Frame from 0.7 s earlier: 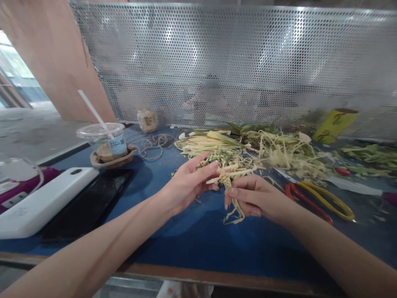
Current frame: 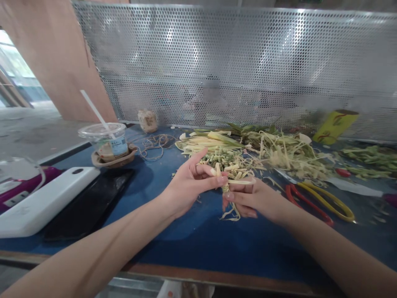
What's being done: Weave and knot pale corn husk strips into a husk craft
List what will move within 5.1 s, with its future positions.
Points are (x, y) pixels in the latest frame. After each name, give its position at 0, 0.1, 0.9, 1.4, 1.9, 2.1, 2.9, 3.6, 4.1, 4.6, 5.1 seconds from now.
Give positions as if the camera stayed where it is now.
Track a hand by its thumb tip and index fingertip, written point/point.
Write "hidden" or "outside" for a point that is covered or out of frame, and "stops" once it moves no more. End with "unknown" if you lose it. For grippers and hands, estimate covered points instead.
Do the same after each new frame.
knotted corn husk figure: (226, 190) (227, 189) (237, 194) (238, 189) (229, 185) (230, 194) (225, 210) (192, 219) (192, 222) (183, 222) (183, 222)
left hand: (226, 178)/(205, 148) (225, 177)/(206, 148) (227, 176)/(224, 156) (236, 187)/(239, 170) (221, 161)/(214, 170) (227, 169)/(215, 158) (226, 178)/(223, 187) (224, 186)/(221, 191) (227, 195)/(222, 199) (229, 194)/(219, 197) (228, 194)/(219, 197)
right hand: (224, 196)/(226, 209) (224, 195)/(226, 209) (228, 191)/(237, 215) (224, 195)/(231, 205) (238, 172)/(232, 176) (273, 147)/(267, 154) (264, 148)/(259, 149) (211, 142)/(212, 139) (222, 139)/(223, 137) (218, 139)/(219, 136) (221, 133)/(222, 129)

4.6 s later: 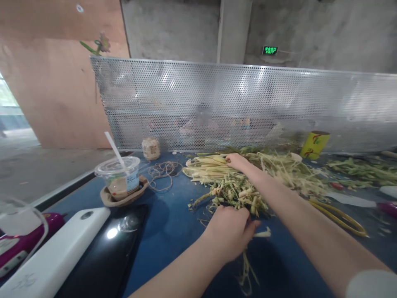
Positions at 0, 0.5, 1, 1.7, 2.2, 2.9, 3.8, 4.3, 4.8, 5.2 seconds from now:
broad pale corn husk: (217, 157) (222, 153) (213, 157) (212, 148) (221, 180) (234, 184) (230, 152) hidden hidden hidden
left hand: (259, 223)/(247, 227) (259, 222)/(247, 227) (261, 226)/(246, 228) (258, 220)/(246, 227) (206, 169)/(206, 172) (218, 176)/(218, 176) (235, 185)/(231, 185) (237, 195)/(239, 196) (242, 201)/(246, 204) (241, 199)/(243, 203)
right hand: (225, 163)/(224, 160) (226, 157)/(226, 154) (215, 165)/(213, 160) (211, 144)/(211, 143) (231, 179)/(221, 185) (255, 185)/(248, 191) (237, 149)/(233, 152) (218, 161)/(216, 157) (221, 162)/(218, 159) (227, 147)/(226, 145)

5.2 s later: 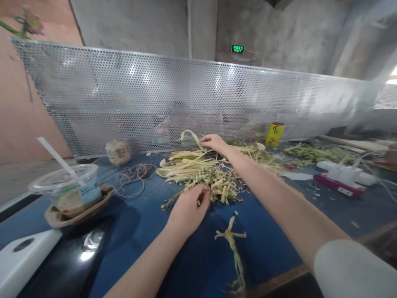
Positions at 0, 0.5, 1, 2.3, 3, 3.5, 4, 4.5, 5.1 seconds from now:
long tapered corn husk strip: hidden hidden hidden (186, 156) (210, 176) (222, 203) (230, 211) (231, 213) (242, 206)
left hand: (208, 193)/(211, 196) (207, 194)/(211, 197) (208, 195)/(212, 197) (207, 195)/(212, 198) (195, 177)/(190, 168) (210, 186)/(203, 186) (222, 193)/(217, 193) (220, 191)/(218, 198) (218, 194)/(218, 184)
right hand: (199, 144)/(198, 143) (201, 149)/(201, 147) (194, 165)/(193, 162) (187, 155)/(185, 153) (198, 166)/(196, 164) (210, 189)/(214, 186) (222, 192)/(219, 191) (220, 190)/(215, 189) (223, 188)/(213, 195)

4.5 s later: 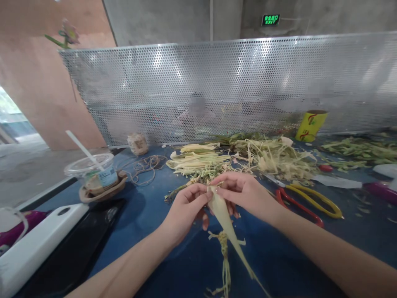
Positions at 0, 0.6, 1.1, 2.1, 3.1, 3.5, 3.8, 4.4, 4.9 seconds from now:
long tapered corn husk strip: (223, 217) (237, 212) (232, 209) (228, 228) (225, 228) (228, 230) (233, 231) (232, 228) (233, 227)
left hand: (215, 191)/(212, 198) (211, 194)/(214, 183) (214, 192)/(208, 181) (215, 194)/(215, 190) (214, 197)/(205, 185) (216, 198)/(215, 187) (213, 195)/(216, 187) (219, 201)/(213, 182) (218, 202)/(214, 186)
right hand: (214, 190)/(210, 187) (217, 189)/(206, 195) (217, 187)/(209, 192) (221, 194)/(215, 199) (219, 197)/(211, 199) (222, 198)/(214, 202) (223, 200)/(217, 203) (218, 200)/(215, 198) (221, 197)/(214, 201)

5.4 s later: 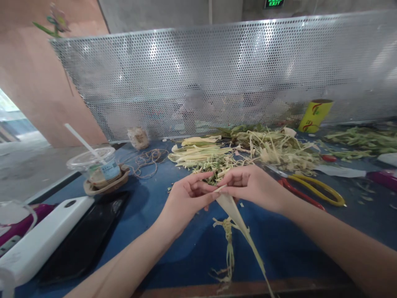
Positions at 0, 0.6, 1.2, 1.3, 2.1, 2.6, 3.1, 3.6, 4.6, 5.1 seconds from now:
long tapered corn husk strip: (235, 215) (231, 215) (230, 215) (230, 215) (226, 211) (226, 211) (225, 209) (222, 208) (227, 208) (222, 203)
right hand: (220, 190)/(220, 191) (219, 190)/(216, 189) (219, 188)/(220, 188) (220, 190)/(219, 187) (220, 189)/(216, 187) (222, 190)/(217, 187) (219, 191)/(222, 186) (220, 190)/(219, 188) (221, 189)/(219, 183) (222, 188)/(221, 182)

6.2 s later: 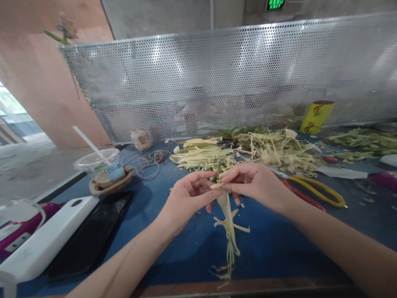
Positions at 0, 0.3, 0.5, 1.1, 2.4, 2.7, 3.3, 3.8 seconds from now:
left hand: (221, 190)/(217, 175) (221, 187)/(216, 174) (220, 188)/(214, 174) (219, 184)/(216, 174) (222, 191)/(217, 172) (226, 192)/(229, 182) (222, 191)/(220, 175) (223, 191)/(219, 174)
right hand: (224, 187)/(224, 186) (223, 188)/(222, 185) (222, 189)/(220, 185) (222, 188)/(223, 187) (228, 191)/(226, 188) (233, 197)/(231, 197) (225, 191)/(217, 182) (225, 194)/(223, 191)

